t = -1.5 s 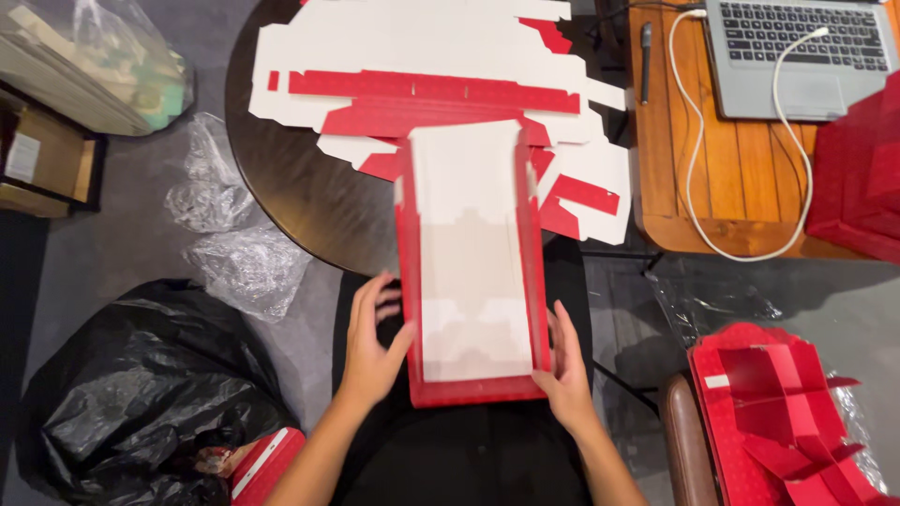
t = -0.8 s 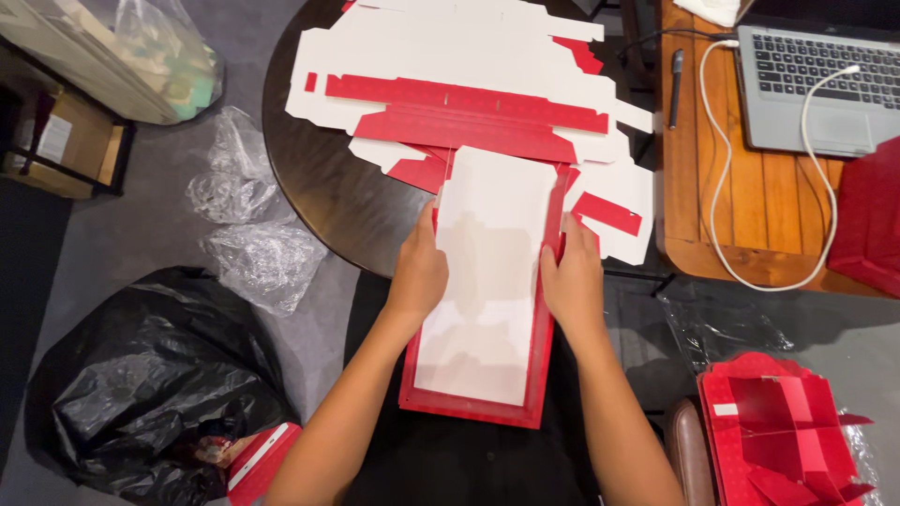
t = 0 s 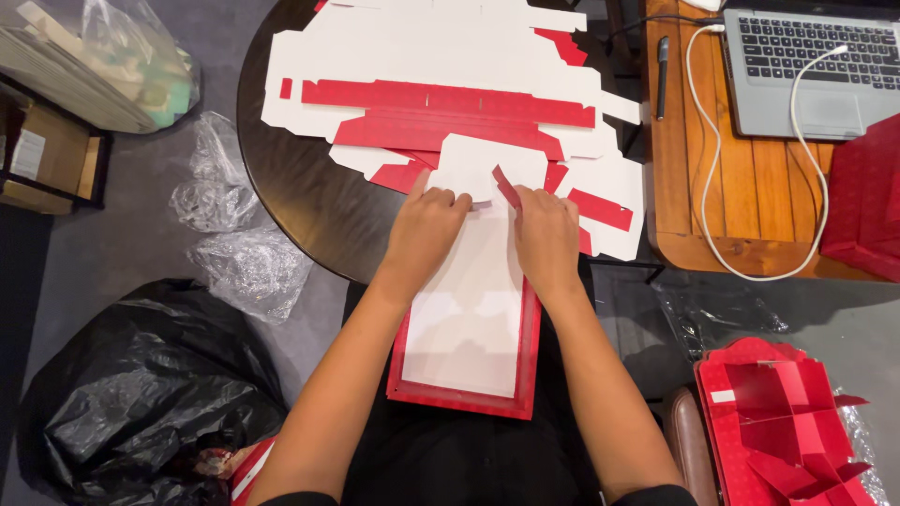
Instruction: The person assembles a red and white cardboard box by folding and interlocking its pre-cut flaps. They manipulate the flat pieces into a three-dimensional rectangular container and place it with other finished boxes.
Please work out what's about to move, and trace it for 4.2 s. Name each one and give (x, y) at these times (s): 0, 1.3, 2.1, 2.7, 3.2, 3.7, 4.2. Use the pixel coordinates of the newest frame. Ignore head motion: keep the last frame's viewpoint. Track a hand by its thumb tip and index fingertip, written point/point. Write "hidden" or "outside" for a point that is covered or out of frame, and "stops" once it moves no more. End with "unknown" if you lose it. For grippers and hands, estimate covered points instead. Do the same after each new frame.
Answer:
red and white cardboard box: (474, 281) (472, 285) (475, 281) (494, 294) (493, 309) (497, 309) (505, 305)
left hand: (456, 202)/(462, 199) (460, 201)/(465, 196) (453, 203)/(442, 155) (442, 268)/(419, 223) (424, 288)/(416, 254) (439, 284)/(422, 255) (462, 289)/(421, 242)
right hand: (520, 209)/(515, 185) (501, 223)/(481, 175) (507, 220)/(507, 179) (557, 274)/(589, 234) (559, 299)/(581, 269) (559, 294)/(583, 272) (566, 294)/(604, 266)

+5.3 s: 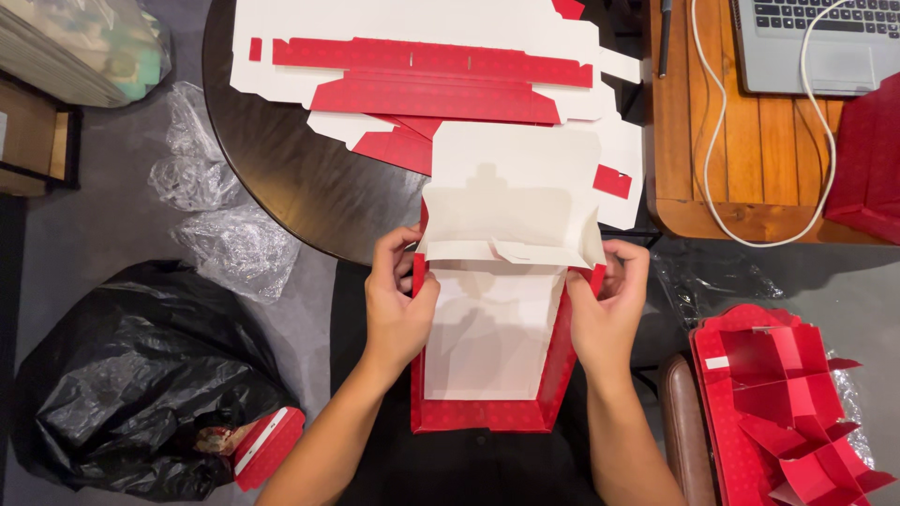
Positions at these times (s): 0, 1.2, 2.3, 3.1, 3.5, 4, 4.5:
red and white cardboard box: (498, 288) (497, 288) (480, 274) (480, 279) stops
left hand: (431, 274)/(419, 232) (427, 275)/(419, 240) (463, 195)/(466, 182) (469, 197)/(472, 184) (466, 206)/(473, 193) (461, 207)/(471, 197) (446, 220)/(446, 183)
right hand: (574, 272)/(601, 246) (581, 272)/(599, 250) (530, 196)/(534, 190) (520, 204)/(507, 163) (518, 214)/(500, 174) (515, 223)/(495, 188) (514, 235)/(486, 196)

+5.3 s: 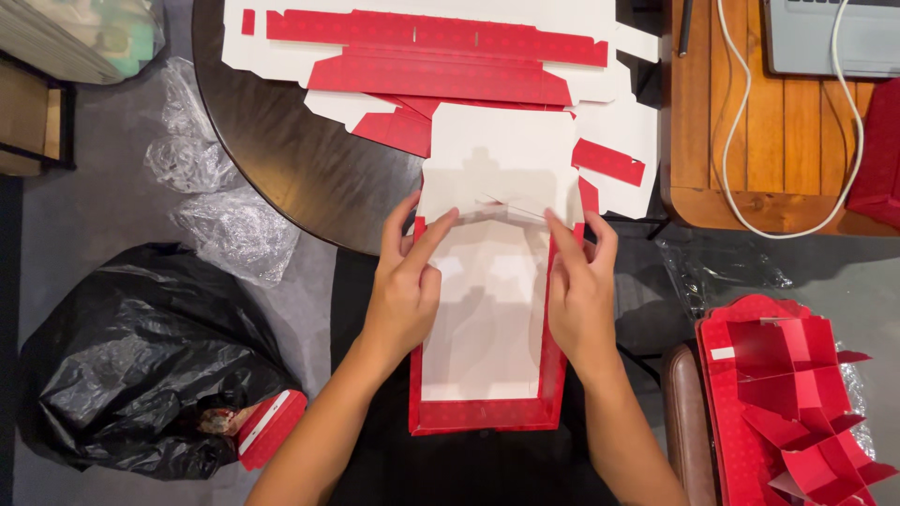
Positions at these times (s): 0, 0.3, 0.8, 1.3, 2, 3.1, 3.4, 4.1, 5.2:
red and white cardboard box: (492, 274) (492, 279) (498, 282) (505, 280) (505, 281) (501, 288) stops
left hand: (425, 268)/(454, 217) (419, 276)/(453, 231) (419, 288)/(448, 256) (421, 294)/(401, 216) (420, 299)/(417, 236) (437, 277)/(415, 251) (443, 273)/(422, 249) (431, 261)/(411, 247) (433, 253)/(420, 205)
right hand: (561, 261)/(550, 215) (566, 268)/(540, 236) (579, 274)/(558, 264) (597, 278)/(635, 254) (593, 281)/(615, 241) (581, 283)/(596, 256) (585, 275)/(600, 257) (595, 269)/(596, 261) (583, 263)/(613, 217)

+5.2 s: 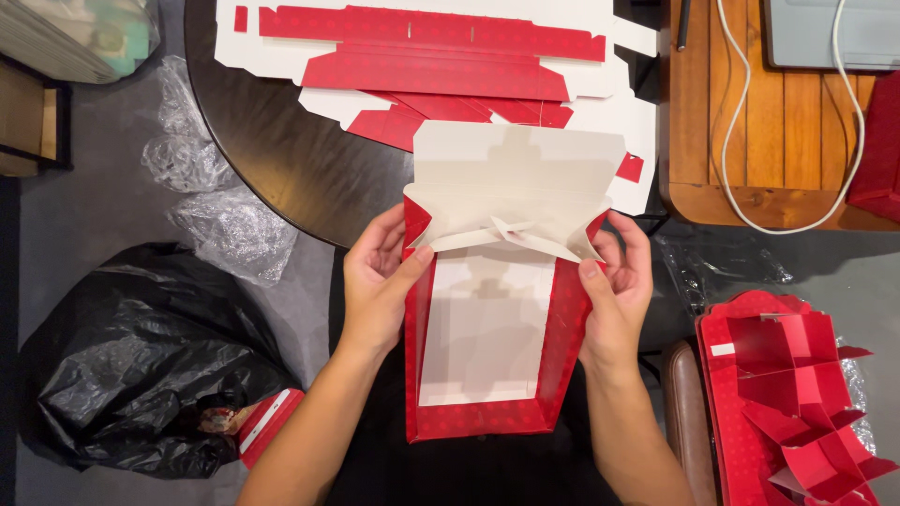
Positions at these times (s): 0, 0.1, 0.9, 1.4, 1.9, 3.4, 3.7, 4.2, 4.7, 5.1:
red and white cardboard box: (496, 288) (497, 288) (509, 319) (505, 292) (581, 272) (542, 277) (525, 272) (569, 260) (579, 248) (584, 255)
left hand: (430, 251)/(417, 203) (430, 252)/(416, 203) (476, 284)/(457, 252) (460, 275)/(429, 229) (534, 323)/(499, 302) (513, 300)/(468, 267) (474, 275)/(420, 233) (527, 308)/(488, 280) (533, 299)/(504, 280) (536, 309)/(508, 286)
right hand: (581, 260)/(611, 213) (582, 260)/(612, 214) (632, 263)/(630, 261) (627, 286)/(650, 263) (563, 377)/(529, 299) (631, 386)/(587, 313) (704, 357)/(697, 293) (508, 345)/(509, 317) (502, 319)/(518, 322) (516, 324)/(505, 321)

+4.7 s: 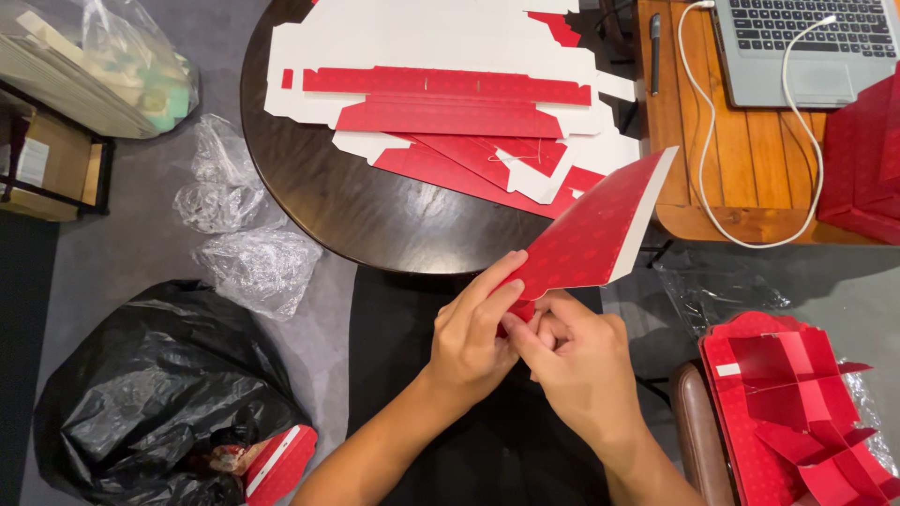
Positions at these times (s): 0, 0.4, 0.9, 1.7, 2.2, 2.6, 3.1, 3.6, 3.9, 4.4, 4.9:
red and white cardboard box: (577, 256) (581, 262) (571, 258) (534, 276) (528, 328) (496, 342) (488, 332) (493, 320) (499, 334) (480, 352) (484, 342)
left hand: (538, 302)/(513, 280) (542, 311)/(517, 285) (533, 296)/(509, 273) (500, 285)/(461, 268) (460, 272)/(428, 257) (411, 282)/(390, 267) (399, 269)/(372, 232) (566, 301)/(581, 211) (581, 271)/(582, 185) (544, 345)/(551, 293) (541, 342)/(531, 285)
right hand: (512, 322)/(526, 326) (524, 327)/(514, 326) (511, 311)/(524, 305) (577, 327)/(592, 300) (623, 306)/(636, 237) (579, 325)/(602, 284) (550, 326)/(574, 289) (553, 314)/(590, 252) (545, 320)/(574, 252) (542, 326)/(557, 276) (535, 323)/(554, 274)

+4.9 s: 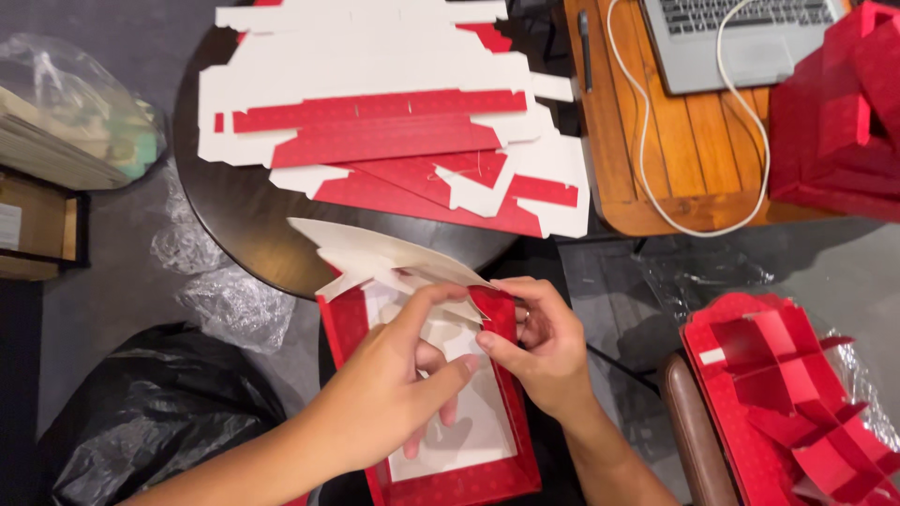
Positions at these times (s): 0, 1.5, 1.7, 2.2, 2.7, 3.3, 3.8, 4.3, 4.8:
red and white cardboard box: (426, 368) (413, 358) (414, 358) (414, 361) (434, 358) (443, 362) (446, 381) (459, 380) (441, 270)
left hand: (472, 365)/(466, 305) (491, 357)/(507, 344) (493, 359)/(515, 343) (501, 373)/(510, 335) (402, 367)/(396, 296) (362, 299)/(355, 263) (369, 300)/(369, 285) (393, 307)/(396, 273) (371, 177)/(370, 152)
right hand: (482, 341)/(496, 288) (466, 353)/(481, 298) (471, 357)/(489, 303) (468, 361)/(490, 303) (494, 338)/(511, 291) (517, 311)/(533, 263) (526, 300)/(527, 276) (542, 275)/(538, 265) (492, 165)/(485, 152)

